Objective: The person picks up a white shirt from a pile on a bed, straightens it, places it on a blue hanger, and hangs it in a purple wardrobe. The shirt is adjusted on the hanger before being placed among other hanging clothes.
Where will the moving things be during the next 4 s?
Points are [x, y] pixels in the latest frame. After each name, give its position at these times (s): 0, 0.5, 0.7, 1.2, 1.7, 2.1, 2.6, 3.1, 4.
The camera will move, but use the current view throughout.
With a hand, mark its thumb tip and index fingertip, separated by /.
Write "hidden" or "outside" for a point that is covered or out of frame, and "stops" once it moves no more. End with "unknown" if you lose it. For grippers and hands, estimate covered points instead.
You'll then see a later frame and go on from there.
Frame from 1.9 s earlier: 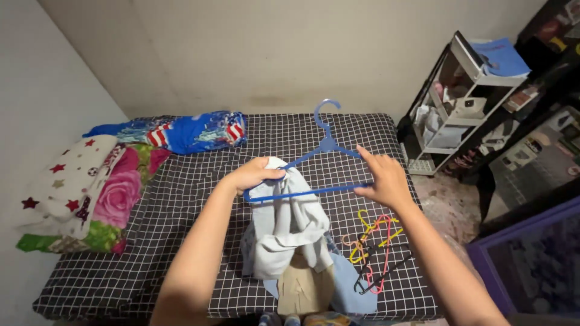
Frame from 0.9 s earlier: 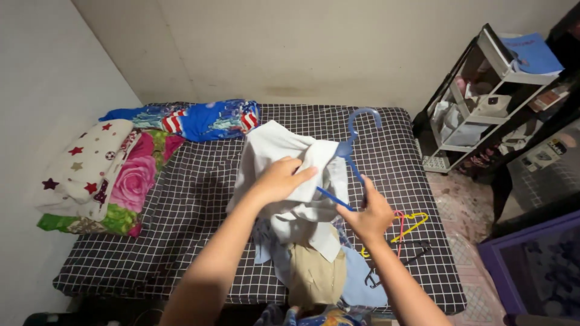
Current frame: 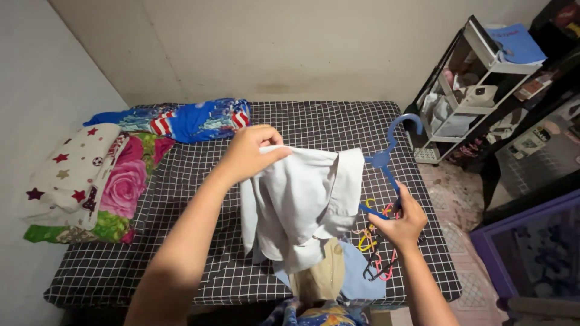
white collared shirt: [299, 201] [303, 191] [301, 193] [284, 202] [261, 215] [258, 227] [270, 228] [278, 216] [297, 221]
blue plastic hanger: [376, 172] [358, 172] [341, 169] [329, 169] [285, 168] [285, 181] [272, 195] [271, 178] [307, 183]
left hand: [290, 153]/[280, 150] [278, 154]/[273, 146] [282, 163]/[283, 154] [276, 158]/[277, 157] [237, 177]/[243, 177] [236, 186]/[244, 186] [229, 207]/[235, 205] [246, 205]/[246, 203] [272, 210]/[276, 212]
right hand: [368, 209]/[395, 181] [356, 208]/[382, 180] [346, 205]/[369, 179] [337, 205]/[360, 174] [345, 204]/[358, 192] [289, 223]/[288, 204] [332, 195]/[334, 198] [313, 207]/[324, 211] [328, 206]/[332, 203]

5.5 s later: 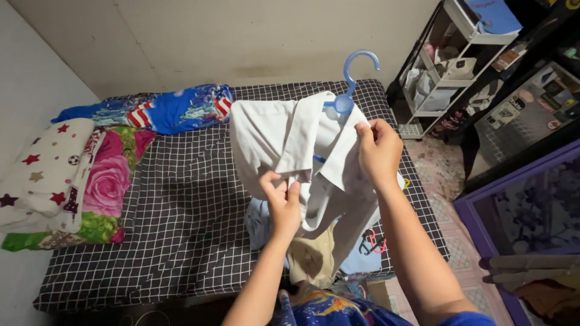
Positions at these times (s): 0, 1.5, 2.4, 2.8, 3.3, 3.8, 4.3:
white collared shirt: [306, 163] [309, 194] [316, 185] [329, 199] [328, 185] [327, 190] [334, 183]
blue plastic hanger: [338, 113] [324, 143] [352, 131] [341, 139] [346, 138] [347, 141] [353, 141]
left hand: [294, 185]/[279, 179] [338, 180]/[329, 181] [328, 198]/[325, 197] [320, 175]/[317, 174] [323, 177]/[319, 176] [319, 180]/[319, 176] [325, 189]/[312, 173]
right hand: [362, 125]/[362, 130] [327, 185]/[326, 164] [336, 161]/[344, 145] [329, 190]/[330, 179] [327, 189]/[329, 180] [328, 184]/[331, 180] [331, 187]/[334, 182]

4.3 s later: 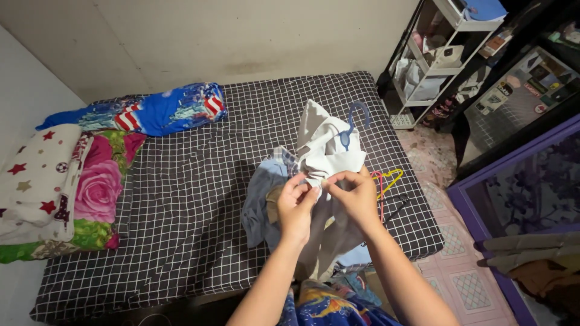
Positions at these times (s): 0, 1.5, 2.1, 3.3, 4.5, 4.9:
white collared shirt: [328, 181] [324, 194] [317, 201] [318, 198] [319, 191] [319, 192]
blue plastic hanger: [344, 138] [329, 146] [325, 149] [335, 145] [334, 157] [334, 159]
left hand: [320, 188]/[306, 173] [321, 197]/[309, 180] [313, 195]/[296, 175] [319, 209]/[315, 204] [305, 194]/[305, 194] [308, 195]/[306, 191]
right hand: [325, 186]/[329, 181] [324, 199]/[323, 192] [315, 203]/[319, 190] [324, 187]/[321, 183] [314, 200]/[317, 196] [317, 201]/[316, 198]

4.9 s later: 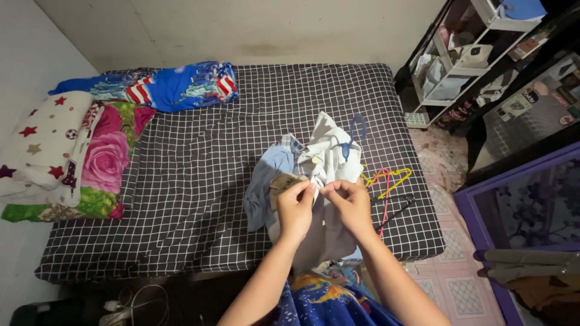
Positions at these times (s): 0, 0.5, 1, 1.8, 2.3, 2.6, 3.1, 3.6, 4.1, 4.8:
white collared shirt: [326, 181] [322, 181] [325, 179] [325, 162] [327, 159] [326, 180] [336, 144] [330, 129] [330, 128] [317, 113]
blue plastic hanger: [345, 149] [341, 148] [338, 143] [345, 139] [350, 138] [349, 136] [374, 83] [366, 66] [368, 32] [338, 17]
left hand: [315, 183]/[313, 179] [318, 196]/[315, 185] [320, 194]/[316, 184] [318, 185]/[314, 179] [321, 184]/[319, 176] [318, 186]/[313, 175] [279, 194]/[279, 184] [285, 189]/[290, 180] [325, 137]/[313, 128] [346, 128]/[323, 120]
right hand: [324, 190]/[323, 187] [321, 191]/[323, 187] [319, 193]/[325, 185] [319, 190]/[323, 180] [327, 186]/[326, 182] [333, 175]/[332, 171] [375, 110]/[389, 94] [376, 85]/[386, 68] [384, 56]/[396, 36] [360, 34]/[369, 12]

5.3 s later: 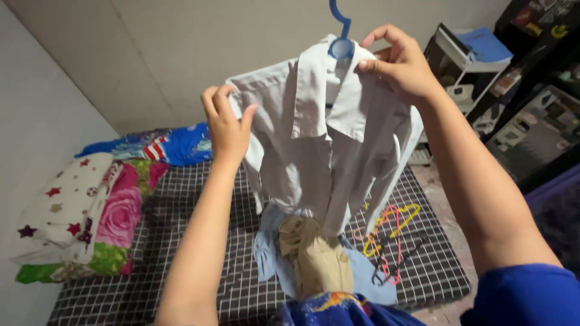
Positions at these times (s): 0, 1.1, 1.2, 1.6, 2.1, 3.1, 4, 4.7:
white collared shirt: [322, 136] [294, 169] [293, 169] [289, 170] [290, 178] [292, 183] [269, 187] [273, 188]
blue plastic hanger: [341, 53] [310, 91] [311, 94] [311, 99] [310, 104] [296, 112] [258, 114] [257, 126]
left hand: [254, 105]/[233, 90] [210, 121]/[212, 125] [209, 118]/[211, 126] [201, 121]/[209, 132] [204, 128]/[202, 142] [261, 128]/[258, 130] [229, 130]/[221, 133] [228, 143]/[220, 146]
right hand: [360, 64]/[366, 47] [324, 100]/[322, 82] [321, 104]/[320, 89] [325, 107]/[332, 110] [326, 110]/[333, 112] [309, 118]/[316, 118] [329, 145]/[338, 125] [346, 133]/[350, 146]

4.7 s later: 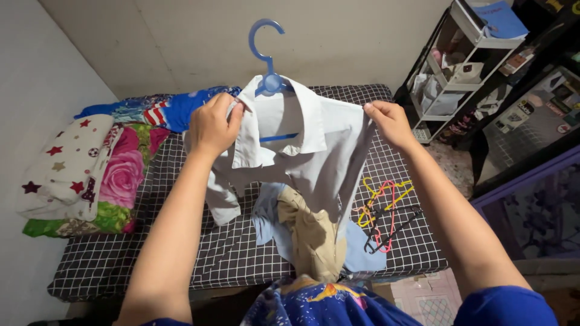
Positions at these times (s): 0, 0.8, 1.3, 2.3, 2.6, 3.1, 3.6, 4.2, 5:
white collared shirt: [285, 158] [302, 151] [309, 156] [314, 159] [315, 163] [313, 163] [308, 170] [325, 161] [321, 164]
blue plastic hanger: [273, 91] [301, 98] [305, 93] [320, 94] [321, 98] [345, 94] [348, 106] [343, 105] [327, 102]
left hand: [241, 107]/[232, 109] [254, 100]/[254, 105] [272, 112]/[265, 113] [276, 113]/[278, 117] [266, 107]/[270, 111] [240, 118]/[245, 118] [243, 133]/[240, 127] [254, 140]/[256, 112] [258, 147]/[267, 113]
right hand: [367, 105]/[370, 120] [342, 108]/[349, 104] [347, 108]/[354, 107] [361, 110]/[365, 110] [362, 113]/[366, 114] [385, 115]/[386, 116] [382, 125]/[385, 124] [382, 123]/[383, 122] [360, 141]/[376, 111]

